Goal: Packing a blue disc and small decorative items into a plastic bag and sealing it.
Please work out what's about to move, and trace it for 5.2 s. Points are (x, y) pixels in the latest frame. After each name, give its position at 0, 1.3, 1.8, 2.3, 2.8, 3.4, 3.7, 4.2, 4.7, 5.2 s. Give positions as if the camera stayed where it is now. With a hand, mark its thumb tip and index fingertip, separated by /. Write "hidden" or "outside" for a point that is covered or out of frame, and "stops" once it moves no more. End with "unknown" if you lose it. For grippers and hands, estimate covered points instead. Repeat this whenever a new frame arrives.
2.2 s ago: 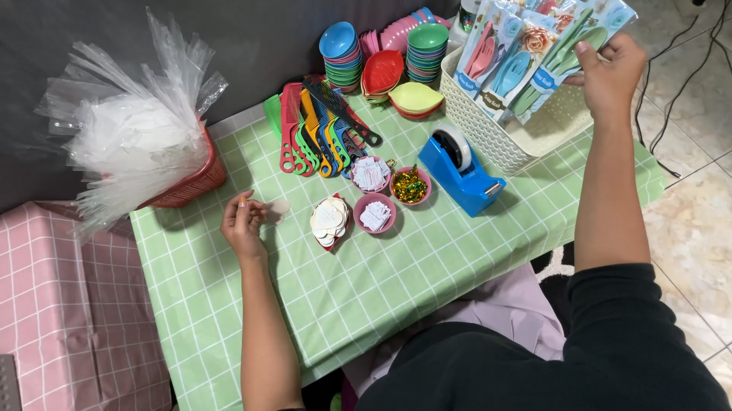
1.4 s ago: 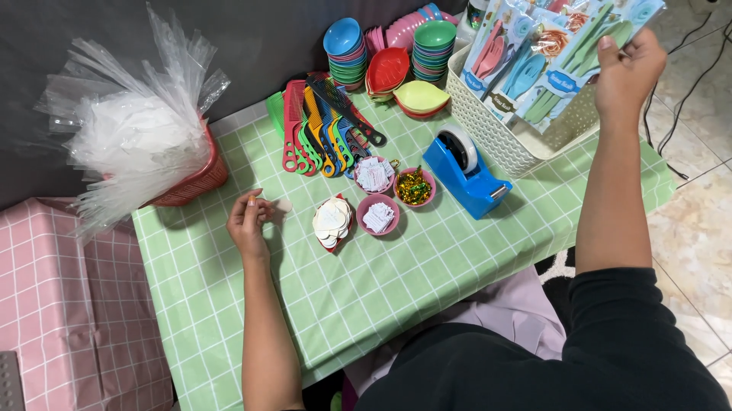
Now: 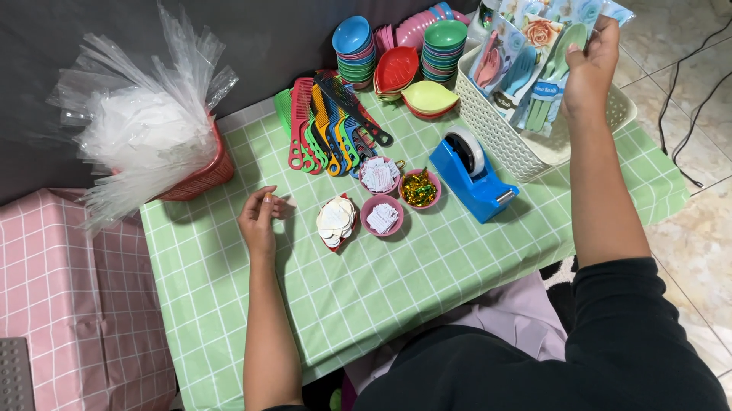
green cutlery packet: (556, 75) (541, 79) (541, 89) hidden hidden hidden hidden hidden hidden hidden
blue cutlery packet: (522, 69) (516, 65) (531, 66) (540, 77) (530, 76) stops
red basket of plastic bags: (167, 140) (167, 140) (167, 140) (167, 140) (167, 140) (167, 140) (167, 140) (167, 140) (168, 151) (174, 170)
left hand: (270, 195)/(274, 188) (277, 196)/(280, 191) (278, 197)/(282, 192) (280, 198)/(284, 193) (279, 201)/(281, 196) (264, 210)/(268, 204) (286, 235)/(278, 221) (193, 241)/(155, 238) (163, 206)/(156, 206) (229, 193)/(212, 201)
right hand: (572, 51)/(585, 20) (544, 37)/(559, 11) (575, 21)/outside (521, 117)/(532, 132) (508, 117)/(522, 136) (558, 111)/(554, 120) (557, 160)/(547, 172) (576, 185)/(560, 195) (571, 181)/(554, 194) (559, 182)/(545, 198)

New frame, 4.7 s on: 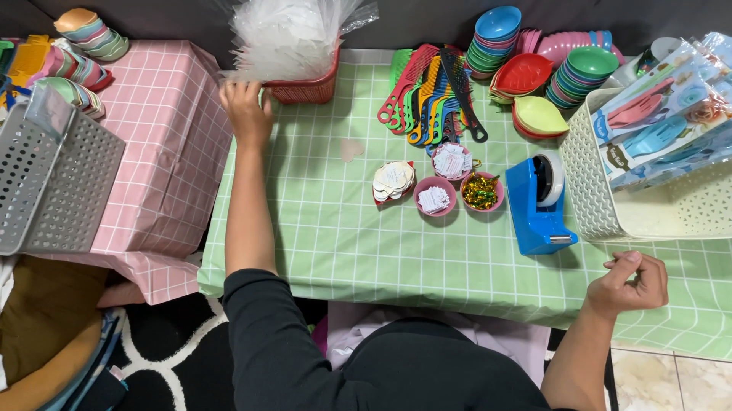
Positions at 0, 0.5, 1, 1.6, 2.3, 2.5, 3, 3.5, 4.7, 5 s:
small bundle of flat clear bags: hidden hidden hidden hidden hidden hidden (293, 104) (293, 104) (290, 63) (297, 65)
left hand: (267, 91)/(262, 88) (324, 104)/(308, 103) (362, 67)/(341, 66) (315, 100)/(315, 88) (295, 94)/(289, 98) (301, 86)/(307, 95) (329, 53)/(339, 69) (353, 96)/(360, 96) (285, 74)/(269, 62) (288, 77)/(271, 72)
right hand: (639, 254)/(613, 259) (625, 249)/(600, 258) (619, 243)/(595, 254) (612, 240)/(592, 250) (609, 237)/(592, 246) (609, 238)/(591, 246) (608, 235)/(591, 246) (606, 234)/(588, 247) stops

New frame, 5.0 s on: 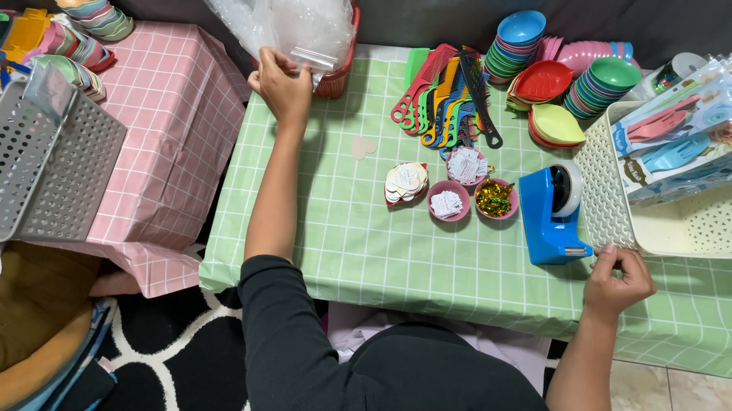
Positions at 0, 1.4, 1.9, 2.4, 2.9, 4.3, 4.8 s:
single clear plastic bag: hidden hidden hidden hidden hidden (465, 125) (476, 137)
left hand: (302, 69)/(287, 63) (253, 68)/(243, 55) (256, 51)/(246, 38) (294, 53)/(284, 19) (274, 25)/(274, 18) (430, 112)/(434, 92) (376, 221)/(345, 214)
right hand: (614, 243)/(597, 254) (614, 244)/(599, 254) (614, 243)/(598, 255) (612, 243)/(597, 255) (626, 252)/(610, 253) (477, 150)/(474, 144) (483, 148)/(481, 143)

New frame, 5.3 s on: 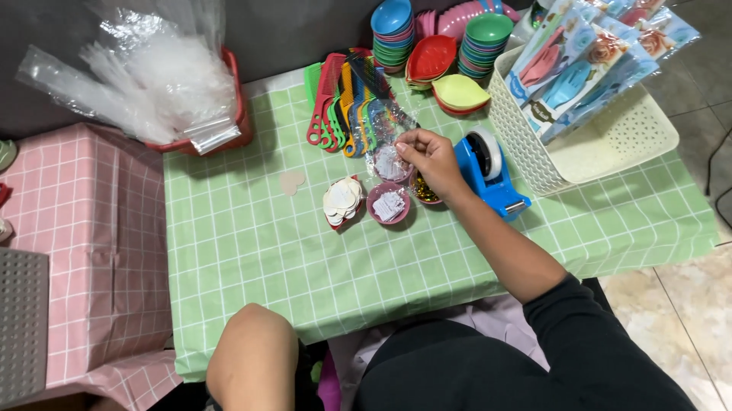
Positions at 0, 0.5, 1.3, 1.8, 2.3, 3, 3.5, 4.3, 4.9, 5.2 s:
single clear plastic bag: (387, 139) (389, 145) (395, 206) (390, 209) (383, 221) (378, 214) (335, 185) (317, 160) stops
small blue bowl: (391, 16) (391, 16) (391, 16) (391, 16) (391, 16) (391, 16) (391, 16) (386, 16) (390, 16) outside
left hand: (291, 304)/(220, 357) (329, 165)/(325, 169) (366, 172)/(353, 168) (371, 186)/(361, 183) (368, 184)/(358, 188) (354, 171)/(356, 175) (302, 154)/(306, 157) (288, 155)/(288, 155) (288, 152)/(292, 154) (290, 151)/(293, 149)
right hand: (398, 145)/(396, 139) (395, 155)/(391, 143) (384, 168)/(384, 133) (382, 165)/(378, 162) (382, 172)/(390, 181) (391, 160)/(386, 156) (437, 117)/(436, 117) (395, 32)/(387, 21) (394, 38)/(401, 38) (381, 13)/(378, 9)

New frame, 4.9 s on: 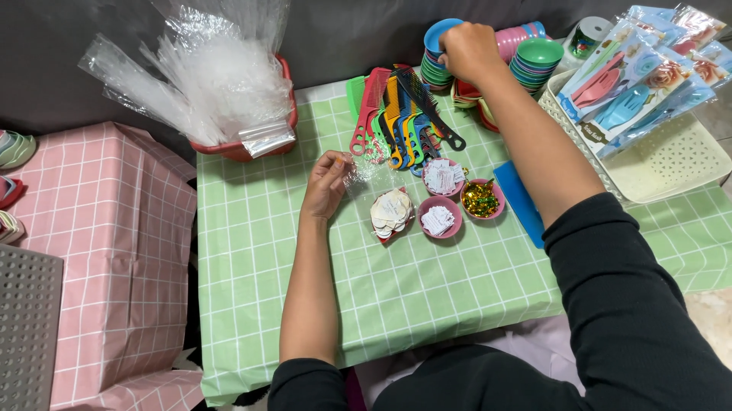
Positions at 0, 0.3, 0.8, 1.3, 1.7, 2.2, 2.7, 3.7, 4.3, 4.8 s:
single clear plastic bag: (373, 174) (371, 173) (374, 179) (381, 188) (380, 187) (379, 185) (369, 183) (354, 179) (336, 175) (322, 174)
small blue bowl: (441, 35) (441, 14) (389, 77) (371, 111) (373, 139) (371, 141) (365, 144) (345, 145) (323, 142) (307, 141)
red dish of white tags: (391, 213) (391, 213) (391, 213) (391, 213) (391, 213) (391, 213) (391, 213) (391, 213) (385, 221) (387, 188)
left hand: (342, 161)/(345, 163) (343, 160)/(347, 158) (345, 158)/(348, 156) (352, 158)/(358, 156) (353, 159)/(356, 156) (350, 156)/(350, 152) (346, 149)/(336, 142) (328, 150)/(328, 137) (304, 149)/(315, 142) (287, 150)/(298, 139)
right hand: (443, 57)/(451, 57) (442, 30)/(440, 26) (395, 80)/(401, 89) (375, 126)/(375, 114) (373, 135)/(361, 128) (361, 144)/(363, 131) (365, 143)/(358, 133) (402, 115)/(391, 98) (408, 232)/(376, 217) (406, 196)/(372, 181)

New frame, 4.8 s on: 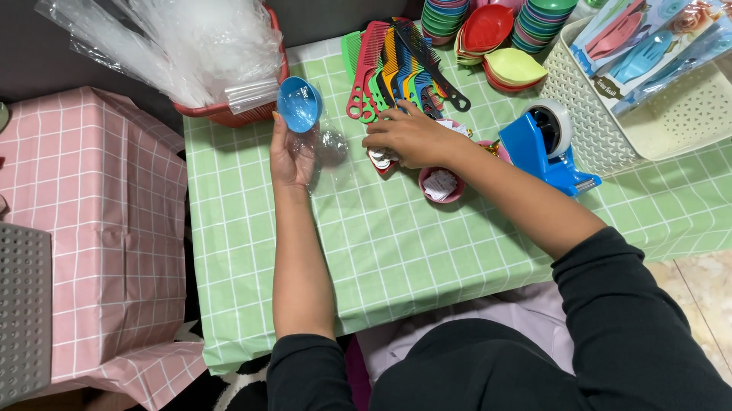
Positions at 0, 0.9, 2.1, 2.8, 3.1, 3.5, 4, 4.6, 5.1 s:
single clear plastic bag: (316, 139) (305, 149) (370, 162) (374, 163) (375, 161) (376, 162) (374, 154) stops
small blue bowl: (299, 104) (290, 110) (366, 122) (370, 123) (372, 122) (372, 121) (366, 114) (364, 123) (354, 126)
small white paper label: hidden hidden hidden (438, 146) (393, 90) (371, 114) (369, 119) (363, 126) (359, 127)
left hand: (277, 113)/(289, 102) (267, 119)/(282, 106) (345, 125)/(346, 103) (350, 126)/(349, 102) (354, 127)/(355, 101) (356, 126)/(356, 101) (353, 119)/(346, 100) (338, 117)/(341, 105) (323, 111)/(324, 115)
right hand: (405, 161)/(369, 146) (338, 160)/(330, 144) (439, 188)/(432, 172) (459, 143)/(433, 145) (402, 83)/(401, 75) (386, 111)/(360, 106) (370, 100)/(358, 81) (364, 119)/(345, 89) (358, 127)/(346, 93)

